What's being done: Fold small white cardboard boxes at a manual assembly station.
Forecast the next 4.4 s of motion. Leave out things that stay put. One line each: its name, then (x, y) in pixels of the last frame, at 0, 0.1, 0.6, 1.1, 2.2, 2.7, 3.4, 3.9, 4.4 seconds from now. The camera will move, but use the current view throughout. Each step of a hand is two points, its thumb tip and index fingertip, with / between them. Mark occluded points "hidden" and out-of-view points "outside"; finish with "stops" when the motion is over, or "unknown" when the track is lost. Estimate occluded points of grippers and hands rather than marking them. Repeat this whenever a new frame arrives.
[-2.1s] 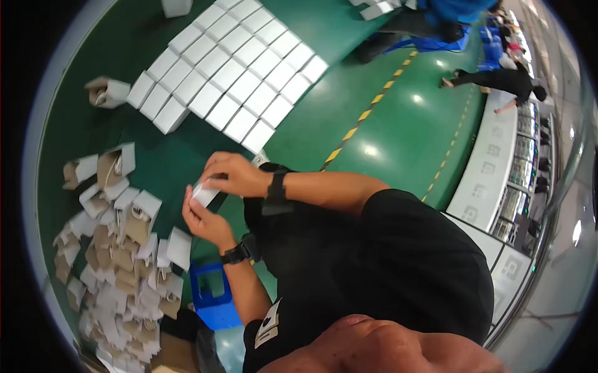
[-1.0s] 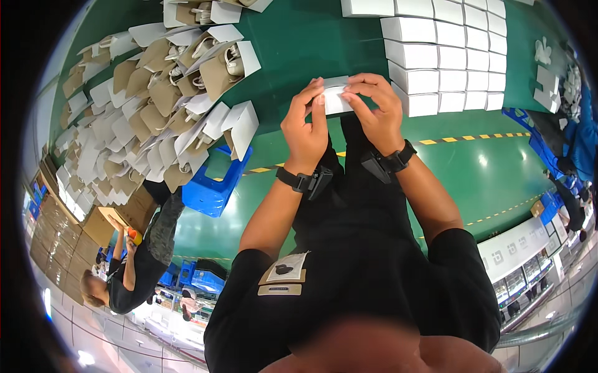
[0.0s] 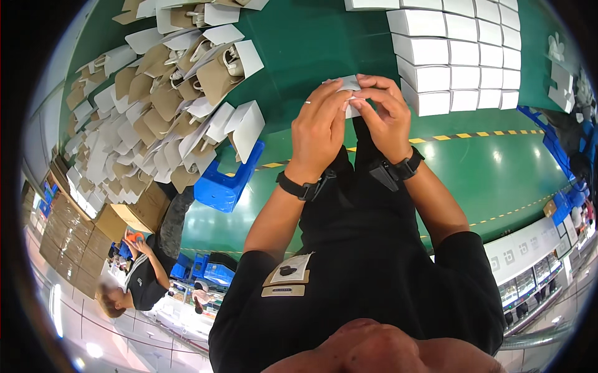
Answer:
small white cardboard box: (349, 95) (350, 95) (351, 95) (350, 98) (344, 101) (374, 24) stops
small white cardboard box: hidden hidden hidden hidden hidden outside (327, 56) (314, 76) (323, 90)
left hand: (346, 102)/(349, 95) (345, 100)/(348, 94) (345, 99)/(346, 94) (343, 101)/(343, 92) (349, 107)/(328, 79) (380, 39)/(347, 16) (341, 92)/(332, 66) (315, 94)/(317, 77) (323, 91)/(327, 80)
right hand: (353, 103)/(356, 93) (353, 101)/(355, 91) (356, 102)/(360, 93) (354, 98)/(357, 86) (361, 100)/(356, 85) (397, 61)/(396, 39) (335, 78)/(336, 53) (347, 64)/(333, 41) (348, 96)/(330, 63)

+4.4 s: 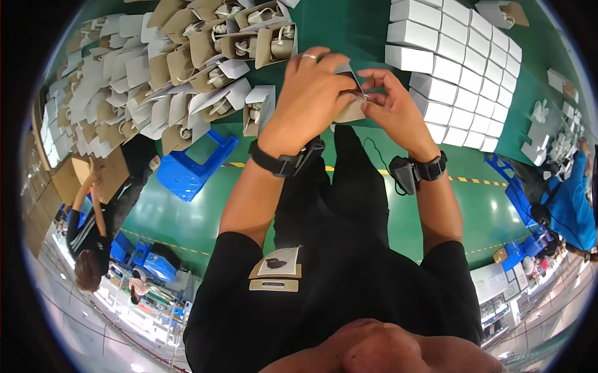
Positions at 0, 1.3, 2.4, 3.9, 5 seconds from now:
small white cardboard box: (349, 95) (327, 92) (325, 93) (327, 97) (320, 99)
left hand: (349, 96)/(354, 88) (318, 120)/(313, 96) (324, 104)/(317, 86) (318, 95)/(320, 88) (292, 78)/(294, 71)
right hand: (367, 107)/(360, 76) (354, 105)/(345, 86) (342, 106)/(333, 89) (342, 96)/(336, 88) (320, 89)/(318, 82)

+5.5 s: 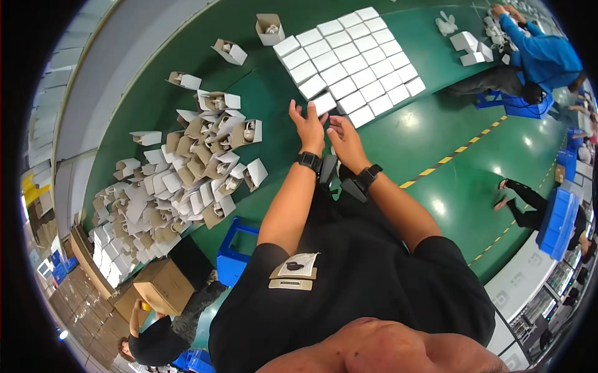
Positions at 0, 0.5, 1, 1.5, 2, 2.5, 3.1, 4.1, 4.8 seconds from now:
small white cardboard box: (254, 173) (254, 173) (254, 173) (272, 165) (273, 163) (271, 165) (274, 165) (277, 158) (278, 158)
left hand: (306, 104)/(299, 101) (296, 101)/(296, 92) (274, 199)/(272, 193) (290, 168)/(267, 159) (294, 166)/(271, 155) (297, 163)/(274, 152) (295, 168)/(275, 154) (285, 167)/(279, 153) (280, 159)/(275, 150)
right hand: (330, 128)/(332, 116) (311, 111)/(312, 109) (273, 179)/(264, 157) (298, 163)/(289, 148) (274, 151)/(267, 150) (288, 150)/(287, 150) (285, 151)/(285, 152) (297, 161)/(287, 151) (290, 155)/(286, 149)

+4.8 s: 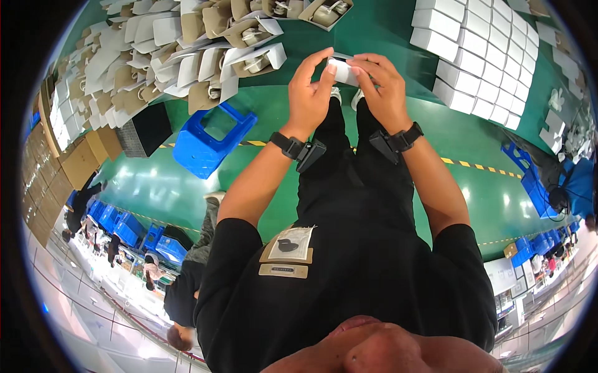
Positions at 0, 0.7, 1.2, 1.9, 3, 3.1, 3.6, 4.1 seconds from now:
small white cardboard box: (344, 71) (344, 68) (356, 64) (443, 77) (441, 85) hidden hidden hidden
small white cardboard box: (327, 11) (327, 11) (327, 11) (327, 11) (362, 61) (367, 66) (375, 64) (374, 66)
left hand: (335, 68)/(334, 54) (335, 56)/(334, 51) (349, 66)/(344, 50) (435, 57)/(424, 36) (350, 73)/(351, 41) (352, 82)/(357, 51) (352, 78)/(365, 59) (357, 77)/(355, 53)
right hand: (352, 73)/(350, 62) (349, 63)/(353, 57) (359, 69)/(365, 55) (437, 79)/(452, 66) (380, 82)/(375, 74) (383, 84)/(382, 74) (381, 82)/(382, 70) (376, 76)/(377, 57)

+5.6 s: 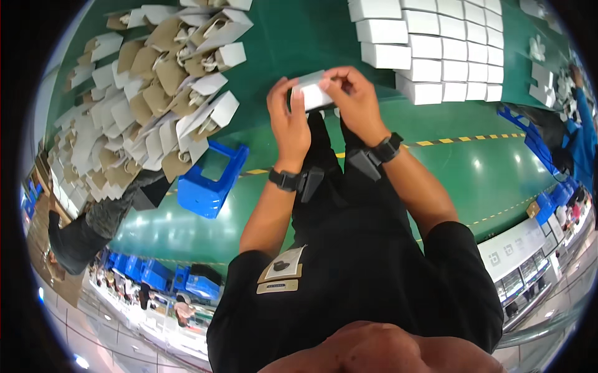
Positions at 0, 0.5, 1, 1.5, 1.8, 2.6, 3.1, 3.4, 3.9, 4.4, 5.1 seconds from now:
small white cardboard box: (311, 92) (382, 74) (379, 79) (391, 88) (395, 94) stops
small white cardboard box: (224, 57) (224, 57) (224, 57) (224, 57) (224, 57) (224, 57) (222, 36) (298, 68) (320, 75) (309, 84) (324, 78)
left hand: (306, 93)/(299, 81) (375, 75)/(353, 54) (337, 76)/(326, 60) (389, 80)/(367, 59) (391, 89)/(367, 65) outside (284, 100)/(274, 87) (312, 105)/(281, 89) (314, 96)/(297, 83) (302, 96)/(301, 77) (320, 93)/(321, 79)
right hand: (325, 87)/(325, 81) (388, 107)/(405, 81) (399, 53)/(400, 48) outside outside (398, 120)/(396, 109) (226, 46)/(233, 33) (313, 78)/(316, 66) (338, 109)/(339, 88) (327, 98)/(319, 75) (339, 83)/(332, 73)

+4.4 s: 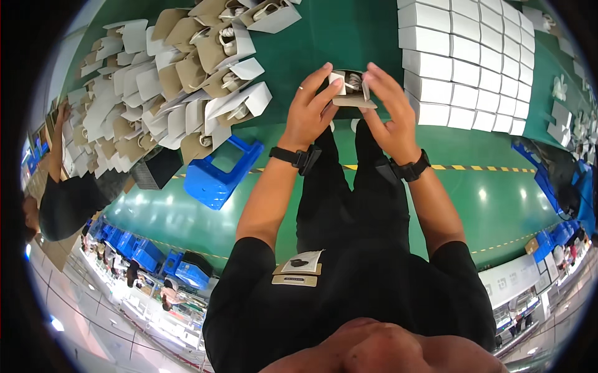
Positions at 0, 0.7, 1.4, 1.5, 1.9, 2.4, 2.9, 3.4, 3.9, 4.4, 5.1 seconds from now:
small white cardboard box: (350, 89) (367, 86) (355, 92) (360, 93) (360, 91) (365, 93) (354, 86) outside outside outside hidden
small white cardboard box: (273, 16) (273, 16) (273, 16) (273, 16) (273, 16) (273, 16) (273, 16) (273, 16) (292, 37) (326, 71) (324, 68)
left hand: (338, 100)/(343, 81) (358, 100)/(362, 86) (351, 95)/(350, 73) (351, 95)/(351, 74) (350, 86)/(352, 76) (354, 82)/(355, 76) (341, 76)/(342, 73) outside (311, 75)/(291, 57) (326, 85)/(326, 61) (319, 84)/(318, 67)
right hand: (365, 106)/(362, 82) (377, 94)/(371, 83) (372, 93)/(369, 76) (371, 94)/(367, 77) (383, 81)/(377, 71) (385, 85)/(380, 78) (365, 79)/(365, 75) (379, 81)/(383, 63) (322, 47)/(314, 39) (353, 84)/(335, 64) (342, 81)/(325, 57)

